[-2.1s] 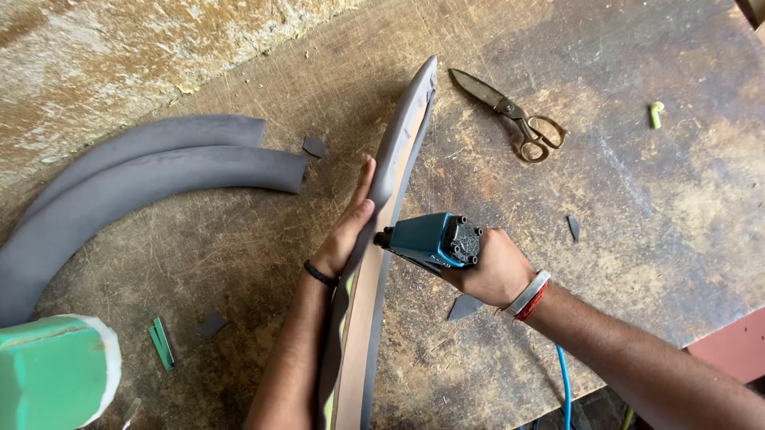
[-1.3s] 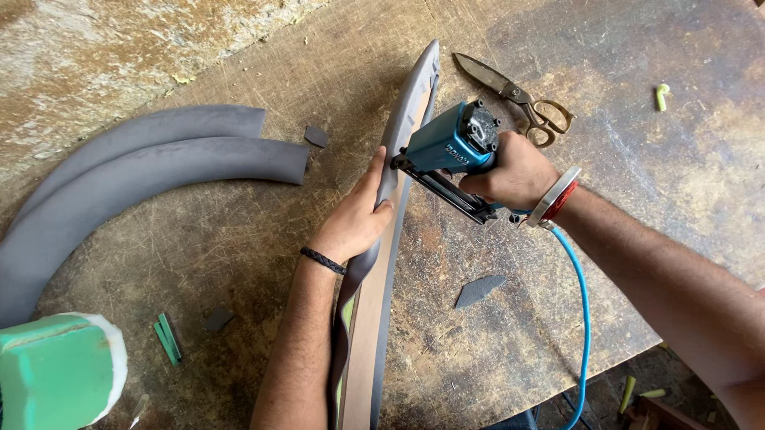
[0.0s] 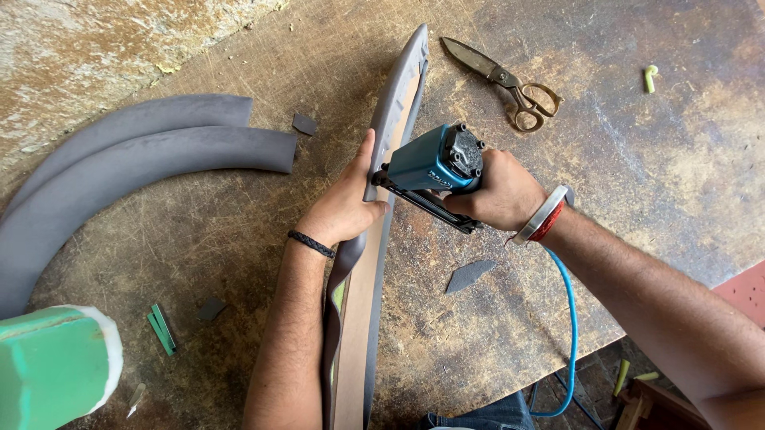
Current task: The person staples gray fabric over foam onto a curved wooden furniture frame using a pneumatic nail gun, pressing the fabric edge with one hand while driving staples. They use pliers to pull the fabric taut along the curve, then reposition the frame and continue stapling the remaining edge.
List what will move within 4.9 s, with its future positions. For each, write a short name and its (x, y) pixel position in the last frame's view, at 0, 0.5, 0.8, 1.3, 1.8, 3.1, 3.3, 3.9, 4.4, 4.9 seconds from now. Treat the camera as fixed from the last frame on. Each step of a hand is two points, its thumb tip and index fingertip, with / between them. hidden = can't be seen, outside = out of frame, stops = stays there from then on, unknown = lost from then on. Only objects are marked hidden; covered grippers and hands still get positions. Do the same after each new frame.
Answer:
blue pneumatic staple gun: (433, 170) (528, 221) (526, 245) (517, 241) (490, 230) (463, 206) (453, 186) (419, 192) (433, 88) (429, 116)
curved wooden frame with gray fabric: (368, 227) (368, 233) (377, 235) (382, 226) (382, 226) (369, 186) (372, 188) (359, 170) stops
left hand: (388, 209)/(364, 128) (386, 194)/(359, 137) (445, 236)/(447, 200) (467, 259)/(468, 225) (422, 223)/(439, 210) (396, 164)/(356, 105) (344, 120)/(362, 87) (364, 140)/(344, 81) (368, 149)/(345, 81) (370, 166)/(342, 79)
right hand: (451, 205)/(463, 199) (514, 234)/(502, 217) (521, 257)/(499, 232) (511, 244)/(498, 223) (489, 238)/(473, 215) (468, 238)/(470, 222) (461, 221)/(464, 209) (432, 225)/(430, 203) (456, 126)/(467, 122) (446, 155)/(446, 142)

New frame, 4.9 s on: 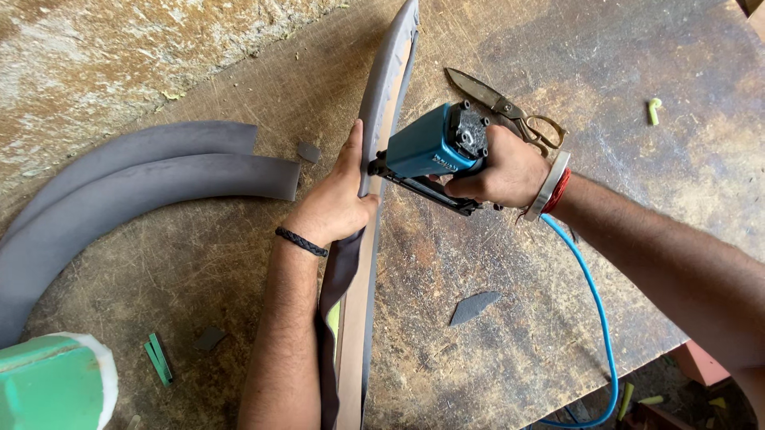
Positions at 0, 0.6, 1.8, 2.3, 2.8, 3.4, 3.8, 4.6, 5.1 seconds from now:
blue pneumatic staple gun: (435, 153) (427, 243) (418, 208) (417, 256) (490, 234) (519, 289) (517, 289) (559, 330) (553, 318)
curved wooden frame with gray fabric: (367, 203) (364, 225) (362, 226) (360, 241) (363, 239) (389, 227) (446, 235) (446, 235) (442, 245)
left hand: (376, 202)/(350, 118) (358, 225)/(341, 172) (379, 235)/(340, 153) (360, 247)/(334, 194) (360, 249)/(335, 185) (452, 299)/(448, 260) (469, 319)/(457, 254) (503, 331)/(522, 358) (437, 368)/(430, 310)
right hand: (452, 192)/(452, 178) (450, 271)/(457, 259) (442, 237)/(454, 225) (436, 284)/(443, 271) (481, 261)/(461, 241) (520, 299)/(501, 274) (510, 297)/(490, 270) (559, 344)/(537, 316) (531, 327)/(528, 311)

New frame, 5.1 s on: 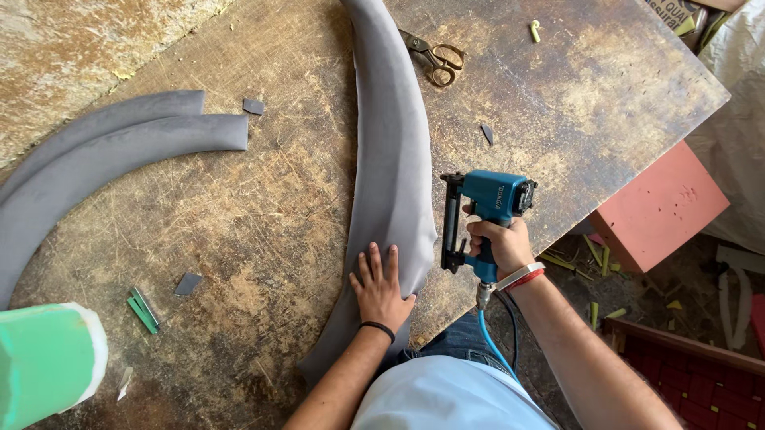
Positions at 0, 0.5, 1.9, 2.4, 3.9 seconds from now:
blue pneumatic staple gun: (488, 215) (471, 219) (468, 231) (397, 215) (363, 135)
curved wooden frame with gray fabric: (393, 185) (386, 173) (368, 183) (314, 187) (316, 178)
left hand: (410, 298)/(392, 244) (384, 271)/(364, 222) (377, 295)/(349, 235) (307, 258)/(302, 262) (318, 186)/(286, 132)
right hand: (471, 226)/(468, 215) (459, 236)/(455, 221) (458, 246)/(457, 235) (402, 240)/(414, 243) (387, 161)/(403, 155)

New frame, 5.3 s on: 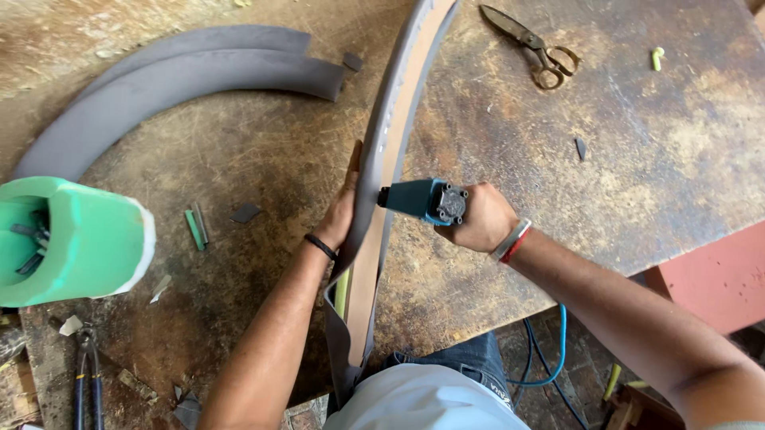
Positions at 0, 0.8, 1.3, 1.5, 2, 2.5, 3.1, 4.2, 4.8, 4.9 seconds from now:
blue pneumatic staple gun: (424, 201) (433, 164) (436, 215) (417, 254) (446, 201) (451, 202) (431, 214) (445, 234) (455, 228) (474, 228)
curved wooden frame with gray fabric: (380, 173) (382, 173) (387, 186) (383, 181) (385, 183) (384, 185) (386, 189) (382, 190) (377, 193) (371, 188)
left hand: (352, 175)/(353, 145) (385, 195)/(367, 127) (352, 198)/(385, 202) (353, 209)/(368, 194) (386, 234)/(363, 181) (383, 232)/(357, 177) (385, 236)/(360, 180) (380, 245)/(354, 182) (380, 251)/(351, 184) (366, 249)/(336, 187)
right hand: (441, 225)/(452, 219) (450, 195)/(460, 183) (446, 246)/(454, 228) (436, 270)/(443, 258) (462, 233)/(469, 215) (466, 236)/(473, 220) (452, 243)/(464, 232) (449, 266)/(452, 246) (456, 260)/(456, 244) (465, 255)/(460, 236)

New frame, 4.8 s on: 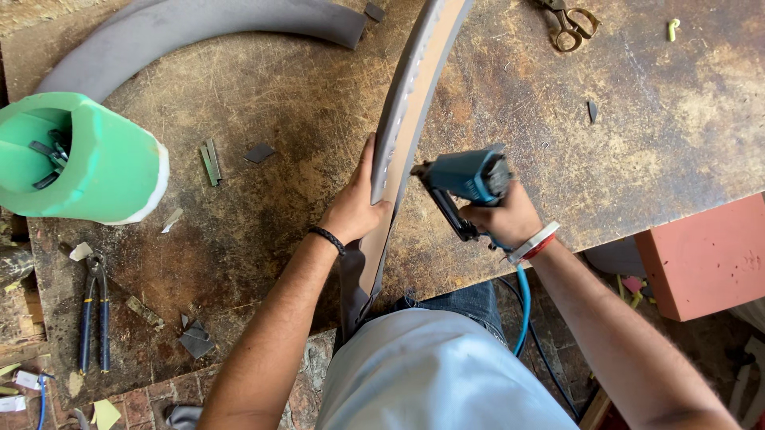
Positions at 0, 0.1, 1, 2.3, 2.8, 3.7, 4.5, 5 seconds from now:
blue pneumatic staple gun: (466, 183) (484, 183) (545, 226) (466, 169) (499, 165) (341, 172) (360, 194) (419, 188)
curved wooden frame with gray fabric: (396, 137) (388, 135) (339, 108) stops
green strip of staples: (208, 165) (208, 165) (208, 165) (208, 165) (208, 165) hidden (314, 178) (398, 192)
left hand: (391, 204)/(368, 132) (377, 202)/(352, 137) (496, 256)/(482, 213) (451, 219)/(425, 189) (473, 276)/(455, 236) (200, 186)/(200, 156) (346, 187)/(347, 174) (401, 193)/(394, 192)
right hand: (464, 213)/(465, 199) (474, 208)/(470, 191) (532, 240)/(515, 222) (460, 170)/(443, 170) (503, 155)/(495, 162) (385, 169)/(363, 163) (401, 199)/(381, 190) (439, 191)/(419, 186)

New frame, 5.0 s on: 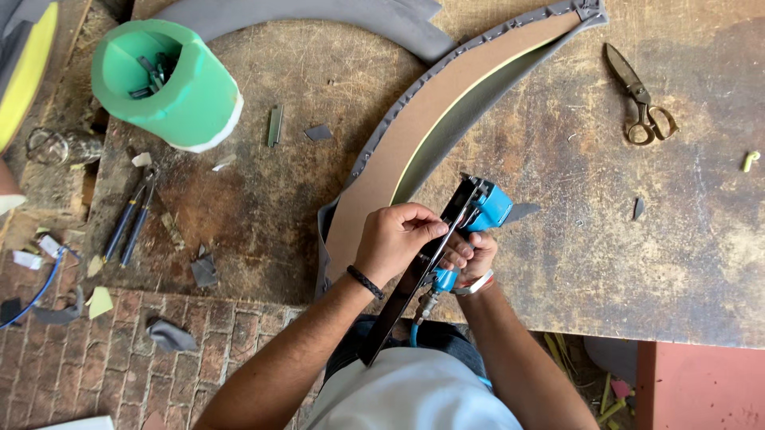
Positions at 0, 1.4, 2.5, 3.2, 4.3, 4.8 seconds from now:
blue pneumatic staple gun: (460, 229) (445, 222) (507, 255) (507, 255) (492, 229) (492, 208)
curved wooden frame with gray fabric: (418, 125) (421, 147) (424, 145) (449, 178) (445, 170) (451, 165)
left hand: (443, 227)/(436, 223) (363, 195)/(363, 191) (352, 213)/(345, 217) (419, 176)/(445, 160) (418, 210)/(425, 154) (423, 212)/(432, 156)
right hand: (477, 236)/(461, 224) (439, 244)/(455, 232) (391, 228)/(421, 188) (397, 262)/(429, 212) (480, 254)/(498, 235) (476, 231)/(499, 216)

